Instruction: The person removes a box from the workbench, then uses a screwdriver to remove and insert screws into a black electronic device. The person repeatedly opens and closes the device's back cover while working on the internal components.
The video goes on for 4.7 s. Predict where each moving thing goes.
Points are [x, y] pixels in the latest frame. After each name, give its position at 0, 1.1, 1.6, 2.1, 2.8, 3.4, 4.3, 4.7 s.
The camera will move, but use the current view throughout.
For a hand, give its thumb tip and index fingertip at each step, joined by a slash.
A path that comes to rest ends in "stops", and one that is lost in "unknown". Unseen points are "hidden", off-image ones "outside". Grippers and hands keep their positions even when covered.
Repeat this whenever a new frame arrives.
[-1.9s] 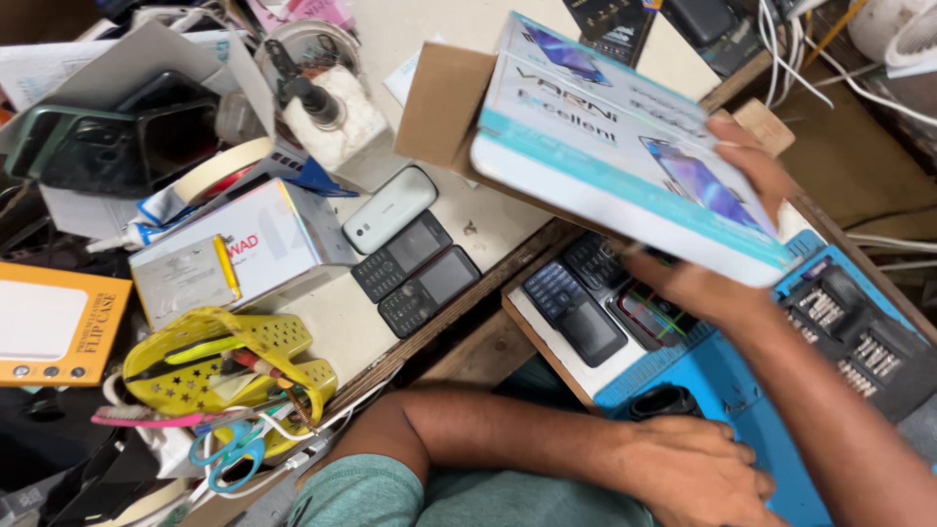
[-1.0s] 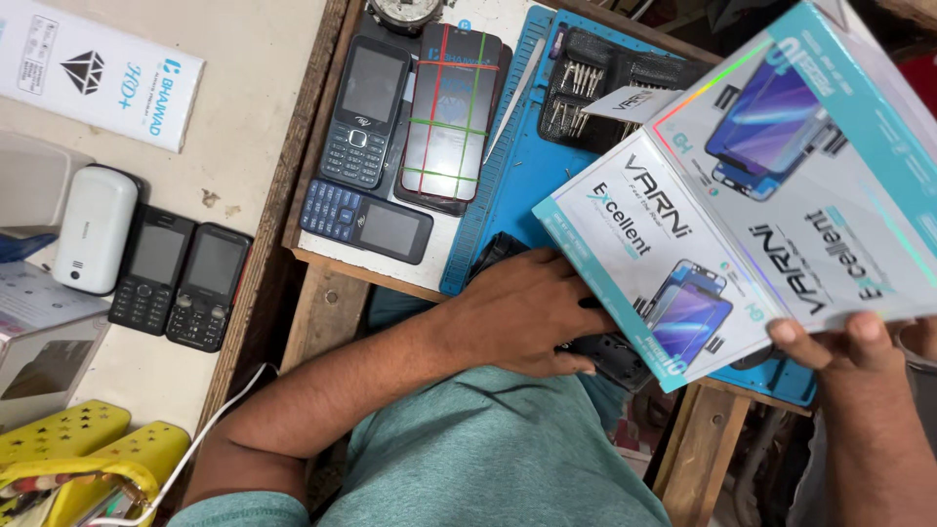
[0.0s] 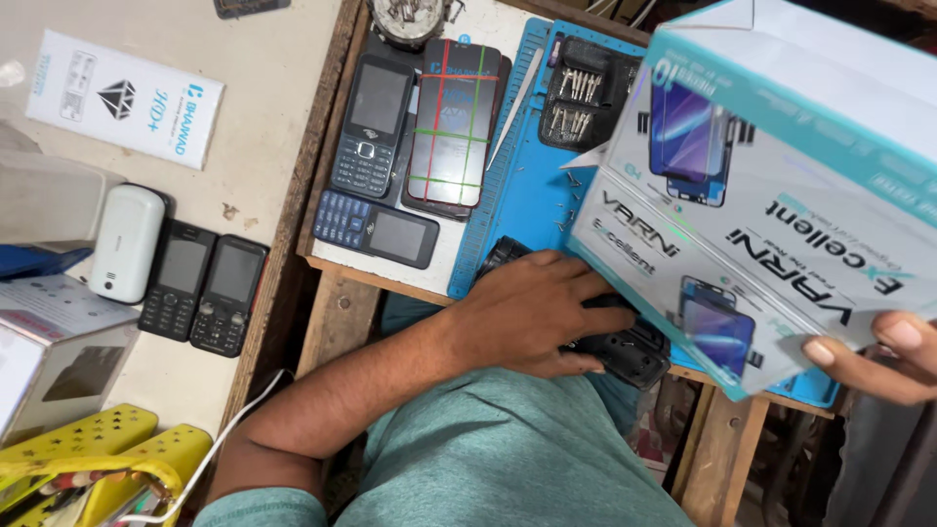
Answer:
white and teal Varni cardboard box: [769, 205] [842, 186] [794, 240] [775, 252] [801, 291] [794, 264] [322, 50] [34, 42]
black cylindrical electronic device: [586, 315] [573, 314] [575, 320] [577, 321] [570, 319] [559, 318] [571, 338] [567, 317]
left hand: [591, 379]/[628, 325] [583, 371]/[612, 318] [586, 373]/[616, 320] [593, 376]/[624, 324] [588, 385]/[624, 331] [589, 388]/[621, 336] [599, 395]/[636, 341] [585, 380]/[615, 334]
right hand: [813, 330]/[874, 295] [831, 305]/outside [813, 362]/[857, 293] [845, 391]/[888, 297] [890, 419]/[903, 387] [817, 404]/[864, 373] [455, 109]/outside [274, 114]/[311, 56]

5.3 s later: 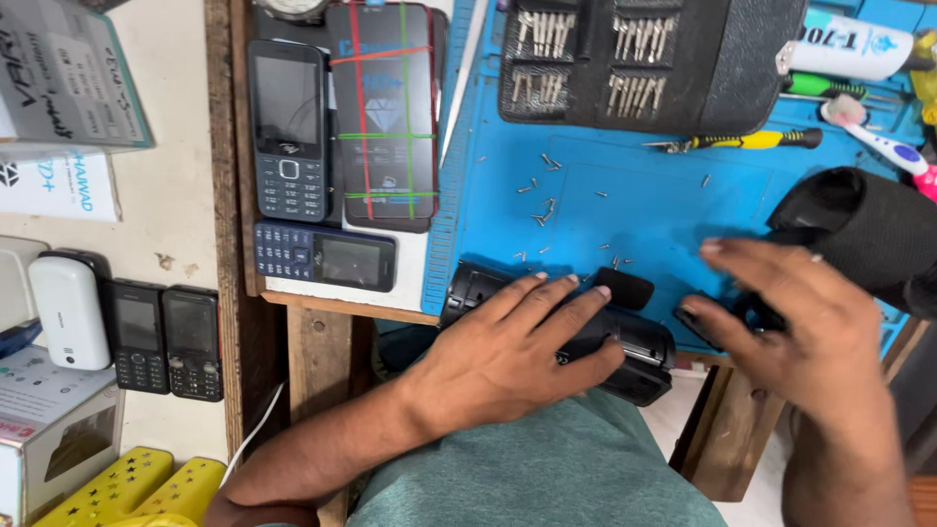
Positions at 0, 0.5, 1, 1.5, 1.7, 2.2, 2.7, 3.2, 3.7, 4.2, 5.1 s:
black cylindrical electronic device: [559, 334] [555, 334] [522, 299] [504, 277] [495, 266] [460, 261] [437, 264] [425, 265] [420, 269] [388, 269] [390, 277]
flat black rounded cover plate: [622, 288] [618, 287] [647, 292] [679, 335] [660, 367] [651, 301] [553, 331] [492, 352] [486, 287] [538, 347] [647, 339]
left hand: [583, 375]/[612, 342] [573, 361]/[596, 346] [511, 355]/[545, 266] [501, 332]/[526, 238] [491, 319]/[504, 224] [468, 316]/[464, 215] [445, 323]/[426, 218] [433, 314]/[407, 222] [431, 320]/[406, 224] [412, 323]/[376, 220] [413, 332]/[393, 231]
right hand: [680, 305]/[702, 247] [635, 308]/[634, 271] [652, 313]/[644, 270] [695, 350]/[692, 327] [674, 382]/[666, 351] [661, 307]/[654, 286] [570, 333]/[558, 305] [509, 352]/[494, 324] [495, 288]/[490, 266] [548, 342]/[544, 316] [653, 337]/[646, 316]

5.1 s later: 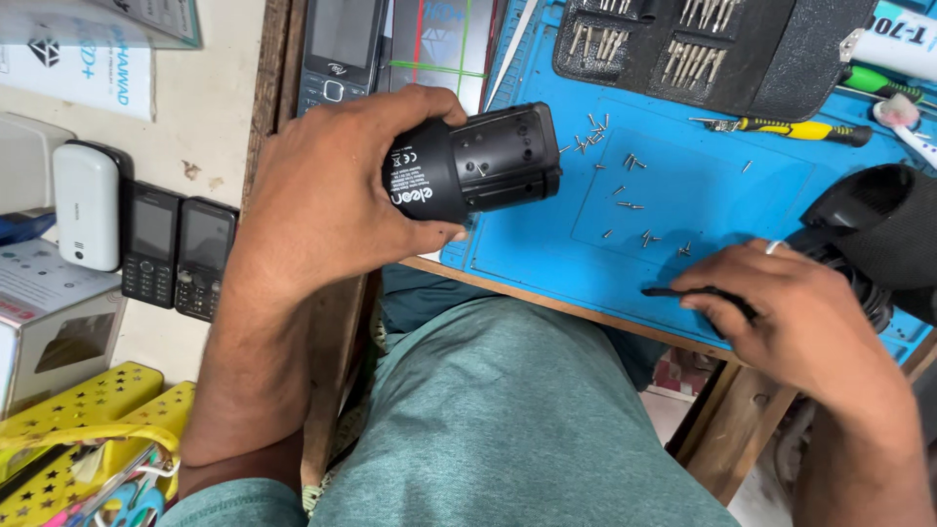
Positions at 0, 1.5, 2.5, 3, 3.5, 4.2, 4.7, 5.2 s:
black cylindrical electronic device: [442, 170] [498, 266] [562, 248] [562, 246] [577, 227] [572, 216] stops
flat black rounded cover plate: [679, 293] [737, 182] [746, 190] stops
left hand: [453, 233]/[454, 121] [500, 322]/[533, 225] [563, 306]/[603, 211] [562, 300]/[609, 212] [579, 259]/[623, 199] [571, 277]/[623, 197] stops
right hand: [684, 296]/[681, 273] [747, 193]/[760, 179] [647, 286]/[661, 242] [649, 256]/[649, 234] [669, 245]/[671, 237] outside outside [935, 106]/outside

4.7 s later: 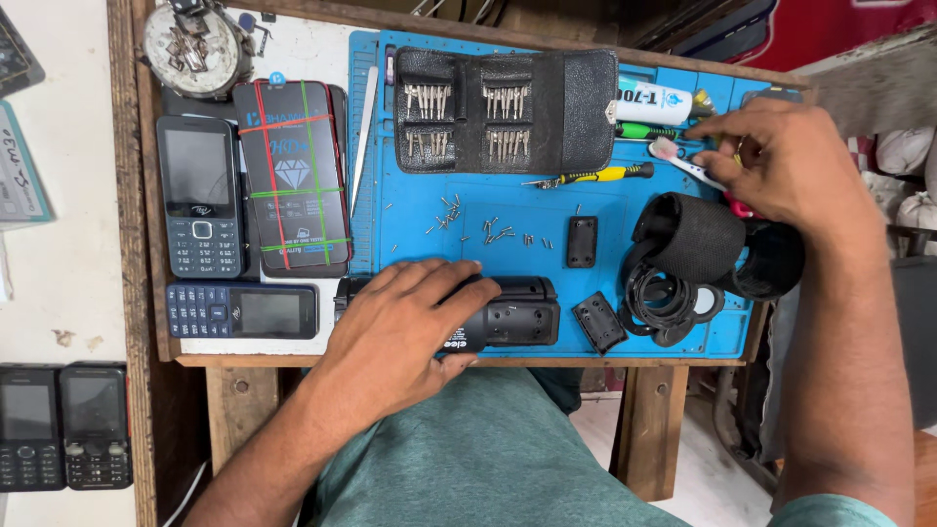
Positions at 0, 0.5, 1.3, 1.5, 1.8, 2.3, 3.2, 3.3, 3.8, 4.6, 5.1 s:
black cylindrical electronic device: [451, 312] [455, 312] [464, 330] [462, 328] [470, 324] stops
green and black screwdriver: [644, 132] [647, 139] [738, 180] [744, 221] [756, 300] [700, 277] [632, 302] stops
left hand: [472, 362]/[492, 287] [470, 366]/[494, 284] [466, 381]/[492, 299] [471, 377]/[491, 297] [475, 378]/[489, 289] [487, 369]/[479, 278] [491, 372]/[513, 305] [491, 375]/[513, 305] [492, 381]/[511, 306] [492, 367]/[517, 317] [498, 358]/[518, 320]
right hand: [707, 157]/[702, 135] [690, 153]/[688, 139] [718, 172]/[734, 156] [781, 224]/[785, 212] [763, 307]/[743, 284] [664, 256]/[679, 241] [594, 298]/[633, 281] stops

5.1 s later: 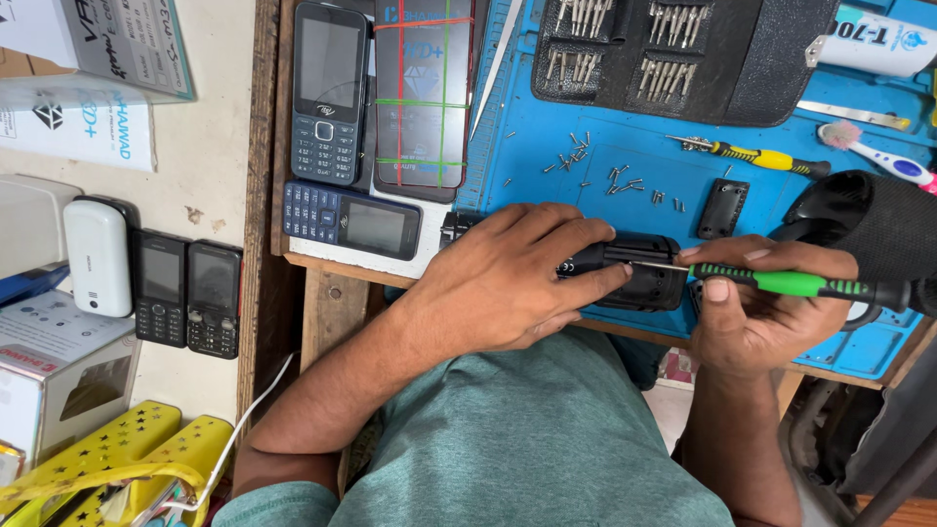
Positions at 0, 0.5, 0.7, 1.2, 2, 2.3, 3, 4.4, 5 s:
green and black screwdriver: [779, 281] [773, 282] [769, 285] [769, 295] [761, 297] [760, 299] [762, 298] [769, 280] [754, 285]
right hand: [716, 275]/[766, 260] [707, 277]/[762, 259] [699, 282]/[758, 257] [699, 289]/[759, 264] [689, 290]/[755, 263] [687, 288]/[756, 261] [688, 287]/[764, 257] [704, 277]/[751, 257] [682, 298]/[778, 307]

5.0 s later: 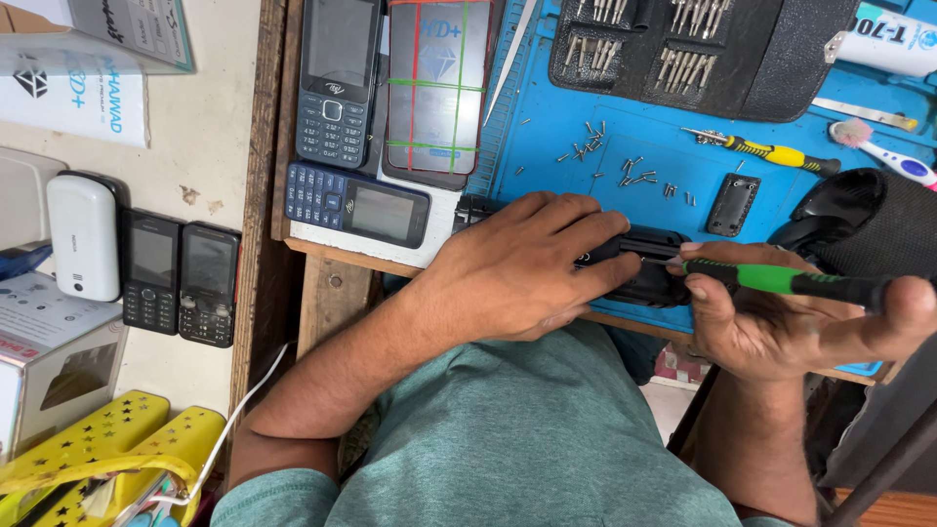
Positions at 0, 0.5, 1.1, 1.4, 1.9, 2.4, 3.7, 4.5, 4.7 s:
green and black screwdriver: [764, 278] [731, 293] [740, 277] [722, 287] [707, 294] [713, 304] [744, 305] [714, 308] [723, 308]
left hand: [587, 308]/[628, 268] [585, 320]/[625, 255] [581, 309]/[617, 260] [581, 312]/[615, 260] [574, 318]/[618, 263] [576, 312]/[618, 264] [582, 307]/[624, 251] stops
right hand: [689, 291]/[790, 300] [666, 294]/[826, 305] [721, 274]/[831, 293] [689, 288]/[807, 298] [668, 313]/[787, 302] [677, 301]/[862, 298] [676, 310]/[863, 320] [682, 329]/[808, 315] [687, 324]/[813, 331]

